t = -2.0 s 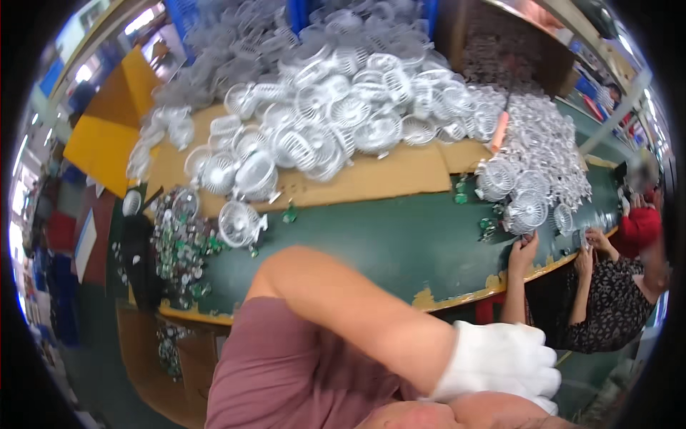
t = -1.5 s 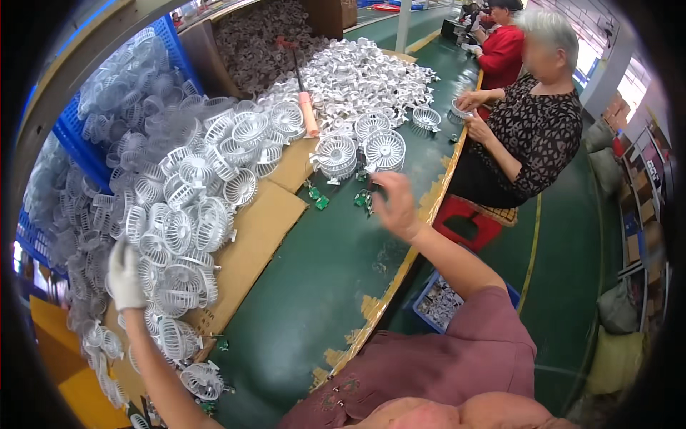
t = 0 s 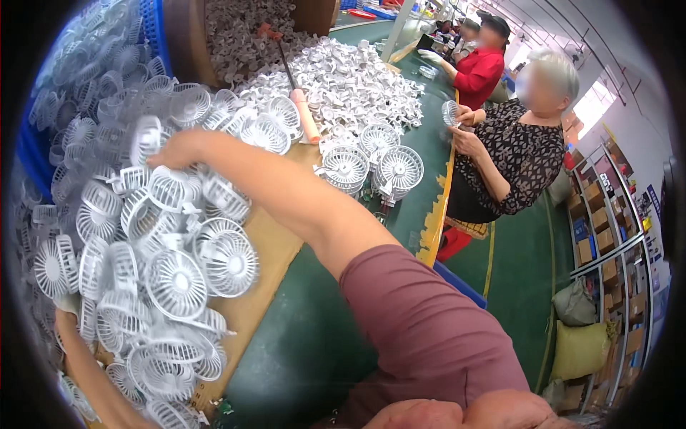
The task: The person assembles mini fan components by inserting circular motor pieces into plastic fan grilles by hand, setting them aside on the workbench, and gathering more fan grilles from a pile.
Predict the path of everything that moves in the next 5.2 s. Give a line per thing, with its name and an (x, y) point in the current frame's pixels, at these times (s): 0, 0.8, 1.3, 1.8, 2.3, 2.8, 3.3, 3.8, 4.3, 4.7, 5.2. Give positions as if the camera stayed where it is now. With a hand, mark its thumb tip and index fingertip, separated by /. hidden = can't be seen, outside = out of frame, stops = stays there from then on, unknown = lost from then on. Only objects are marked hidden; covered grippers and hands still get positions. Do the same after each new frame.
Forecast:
pile of white fan grilles: (161, 268) (171, 331) (179, 316) (183, 312) (183, 312) (187, 324) (197, 313) (194, 325) (198, 330) stops
right hand: (147, 164)/(165, 159) (101, 208)/(113, 179) (143, 192)/(145, 153) (137, 194)/(144, 151) (144, 190)/(148, 148) (143, 216)/(131, 177) (154, 208)/(154, 163) (146, 213)/(143, 170) (148, 210)/(144, 166) stops

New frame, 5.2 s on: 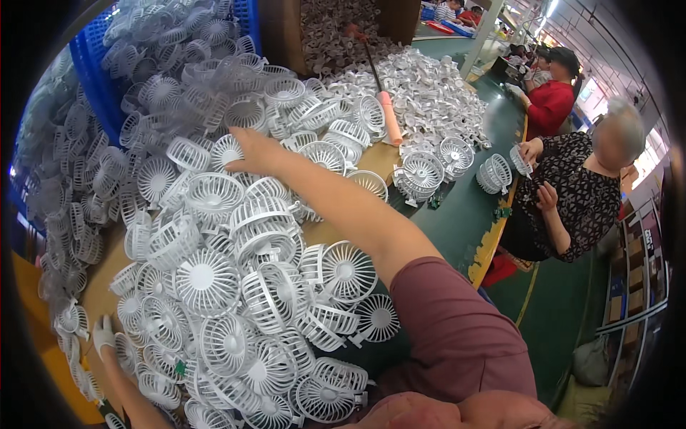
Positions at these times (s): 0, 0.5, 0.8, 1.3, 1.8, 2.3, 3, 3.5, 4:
pile of white fan grilles: (236, 295) (234, 286) (238, 284) (236, 288) (223, 307) (277, 395) (209, 265) (202, 224) (198, 204)
left hand: (105, 316)/(102, 316) (104, 280)/(108, 274) (127, 275)/(116, 252) (135, 277)/(122, 247) (107, 316)/(96, 289) outside (297, 362)/(294, 353) (256, 312)/(242, 284) outside
right hand: (229, 171)/(235, 129) (223, 172)/(229, 131) (221, 164)/(231, 130) (218, 160)/(230, 129) outside unknown

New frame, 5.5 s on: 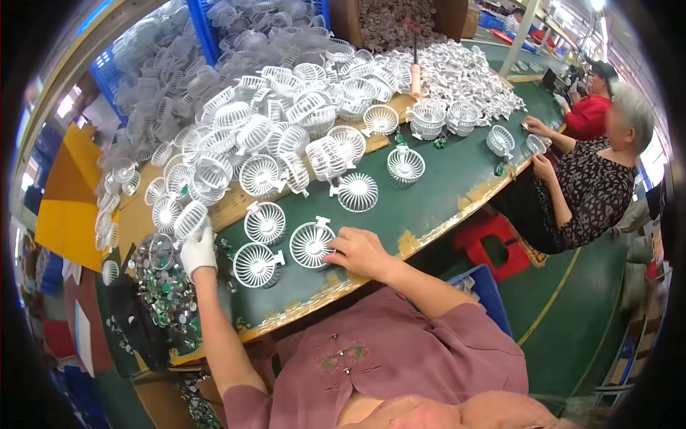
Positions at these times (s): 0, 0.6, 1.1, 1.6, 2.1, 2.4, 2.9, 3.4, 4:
white fan grille: (312, 245) (321, 262) (322, 255) (322, 255) (322, 255) (322, 258) (327, 261) (329, 261) (423, 190)
small round motor with circuit board: hidden hidden (284, 272) (304, 305) (317, 301) (327, 259) (328, 262) hidden hidden
left hand: (211, 225)/(211, 234) (164, 197)/(174, 186) (258, 273)/(269, 270) (293, 294)/(298, 296) (327, 309)/(323, 292) (323, 294)/(309, 275) (317, 285)/(313, 275) (315, 288)/(313, 277) (236, 275)/(235, 263)
right hand: (328, 259)/(332, 248) (325, 244)/(315, 247) (307, 273)/(294, 249) (315, 275)/(309, 273) (336, 282)/(330, 272) (332, 270)/(327, 255) (334, 269)/(330, 258) (336, 271)/(334, 261) (353, 232)/(340, 223)

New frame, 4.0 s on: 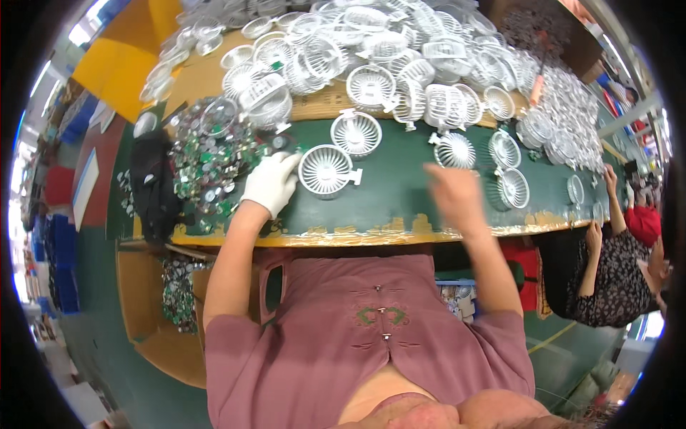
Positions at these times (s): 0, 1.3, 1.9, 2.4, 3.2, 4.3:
white fan grille: (325, 169) (402, 216) (402, 202) (389, 205) (394, 210) (395, 209)
small round motor with circuit board: hidden (355, 15) (359, 195) hidden hidden (395, 208)
small round motor with circuit board: hidden (428, 153) (450, 178) stops
left hand: (292, 172)/(298, 159) (364, 25)/(360, 9) (359, 205)/(362, 184) (375, 230)/(374, 196) (371, 227)/(373, 216) (369, 227)/(377, 214)
right hand: (436, 187)/(430, 171) (413, 203)/(399, 197) (412, 194)/(407, 179) (388, 209)/(390, 198) (397, 219)/(396, 212) (392, 240)/(392, 212)

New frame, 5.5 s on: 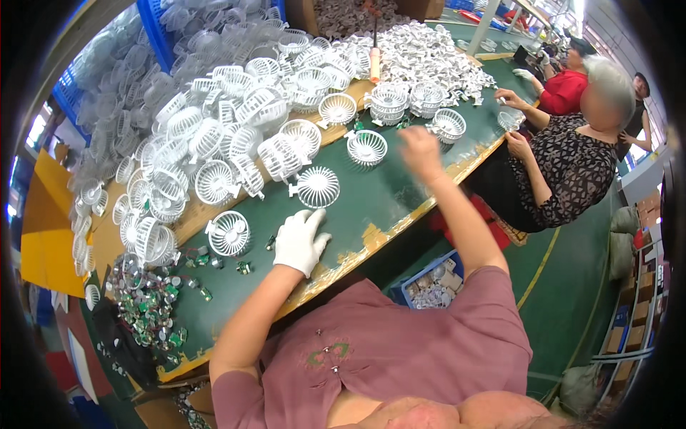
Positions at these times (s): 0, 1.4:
white fan grille: (367, 147) (277, 280)
left hand: (326, 237)/(321, 213) (284, 303)/(271, 271)
right hand: (401, 149)/(401, 133) (292, 318)/(270, 296)

